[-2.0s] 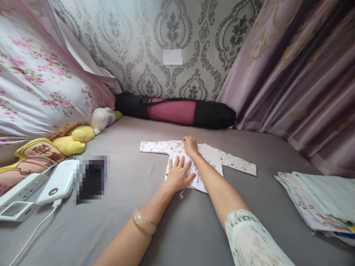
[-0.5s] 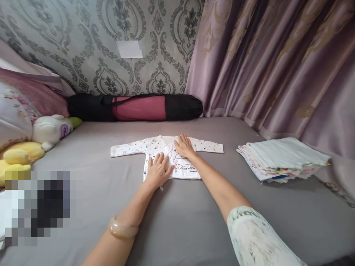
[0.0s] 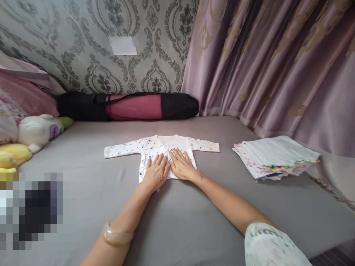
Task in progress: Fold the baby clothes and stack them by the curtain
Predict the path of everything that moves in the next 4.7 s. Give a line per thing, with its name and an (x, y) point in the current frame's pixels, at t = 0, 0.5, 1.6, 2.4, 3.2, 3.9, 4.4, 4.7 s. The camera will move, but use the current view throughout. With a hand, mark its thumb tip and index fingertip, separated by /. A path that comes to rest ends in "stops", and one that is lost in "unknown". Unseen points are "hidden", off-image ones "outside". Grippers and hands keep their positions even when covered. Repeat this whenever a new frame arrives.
left hand: (168, 165)/(167, 157) (171, 167)/(168, 158) (171, 168)/(167, 158) (184, 150)/(184, 147) (192, 148)/(188, 139) (169, 145)/(166, 140) (166, 147)/(167, 143) (166, 147)/(167, 146)
right hand: (171, 160)/(170, 151) (186, 146)/(189, 140) (216, 145)/(218, 144) (209, 134)/(206, 137) (203, 125)/(201, 126) (182, 131)/(180, 133) (194, 129)/(191, 128) (180, 139)/(185, 134)

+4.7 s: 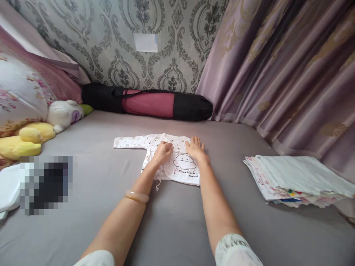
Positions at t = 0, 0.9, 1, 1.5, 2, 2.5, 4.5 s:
left hand: (172, 147)/(173, 146) (170, 149)/(172, 150) (170, 150)/(172, 150) (163, 146)/(164, 145) (155, 142)/(157, 145) (121, 139)/(118, 139) (141, 122)/(142, 125)
right hand: (188, 141)/(193, 137) (184, 144)/(193, 140) (185, 144)/(193, 140) (178, 145)/(183, 140) unknown

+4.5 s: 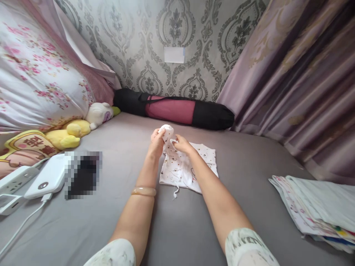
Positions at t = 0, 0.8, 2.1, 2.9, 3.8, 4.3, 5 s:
left hand: (165, 128)/(165, 130) (188, 142)/(190, 145) (183, 151)/(182, 145) (188, 150)/(183, 143) (187, 150)/(183, 143) (190, 158)/(186, 148) (196, 184)/(198, 176)
right hand: (173, 142)/(174, 136) (195, 145)/(191, 147) (185, 154)/(186, 147) (197, 151)/(203, 147) (190, 154)/(190, 146) (198, 160)/(203, 152) (215, 168)/(215, 169)

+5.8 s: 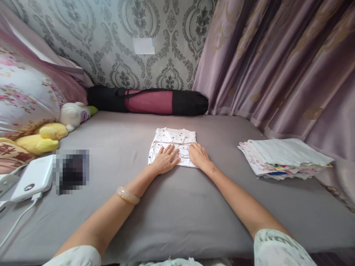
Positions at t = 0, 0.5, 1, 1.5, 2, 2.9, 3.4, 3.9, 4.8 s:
white patterned baby shirt: (174, 147) (174, 147) (174, 147) (175, 142) (175, 138) stops
left hand: (179, 159)/(179, 151) (154, 166)/(153, 159) (150, 164)/(156, 163) (154, 150)/(156, 150) (158, 132)/(160, 131) (160, 129)/(160, 127) (160, 129)/(159, 127) (159, 127)/(159, 130) (172, 132)/(174, 129)
right hand: (190, 149)/(188, 150) (194, 167)/(191, 165) (201, 166)/(189, 163) (197, 152)/(191, 150) (195, 136)/(191, 133) (194, 132)/(192, 131) (195, 132)/(195, 131) (195, 131)/(195, 131) (174, 134)/(172, 128)

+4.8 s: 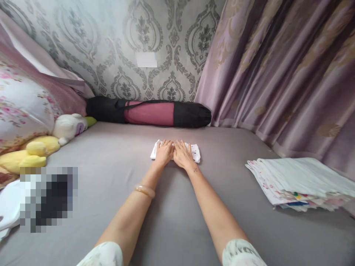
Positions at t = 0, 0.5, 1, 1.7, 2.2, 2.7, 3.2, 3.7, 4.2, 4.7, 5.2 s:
left hand: (173, 147)/(175, 144) (172, 150)/(173, 146) (172, 148)/(167, 143) (163, 148)/(158, 142) (170, 147)/(166, 141) (170, 148)/(166, 142) (173, 151)/(170, 145) (176, 152)/(177, 147) (163, 141)/(165, 137) (159, 143)/(163, 138) (154, 142)/(158, 137)
right hand: (175, 150)/(173, 143) (174, 151)/(173, 146) (176, 151)/(178, 145) (185, 150)/(191, 146) (183, 148)/(188, 143) (183, 148)/(187, 143) (180, 151)/(181, 146) (178, 152)/(178, 146) (172, 148)/(173, 142) (168, 150)/(170, 144) (163, 150)/(166, 143)

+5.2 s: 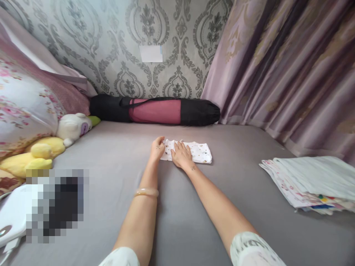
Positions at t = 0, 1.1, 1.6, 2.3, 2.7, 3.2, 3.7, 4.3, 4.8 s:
white patterned baby shirt: (186, 151) (186, 151) (186, 151) (186, 151) (186, 151) (186, 151) (190, 148) (194, 174) (193, 178)
left hand: (162, 142)/(166, 137) (173, 142)/(176, 139) (181, 148)/(182, 149) (177, 147)/(176, 143) (169, 144)/(173, 141) (168, 144)/(171, 141) (169, 136)/(170, 134) (164, 173)/(170, 173) (167, 183)/(171, 181)
right hand: (172, 150)/(175, 143) (179, 148)/(182, 141) (184, 150)/(184, 144) (195, 148)/(195, 144) (204, 148)/(198, 145) (205, 147)/(199, 146) (210, 142)/(206, 141) (222, 178)/(213, 178) (222, 183)/(211, 182)

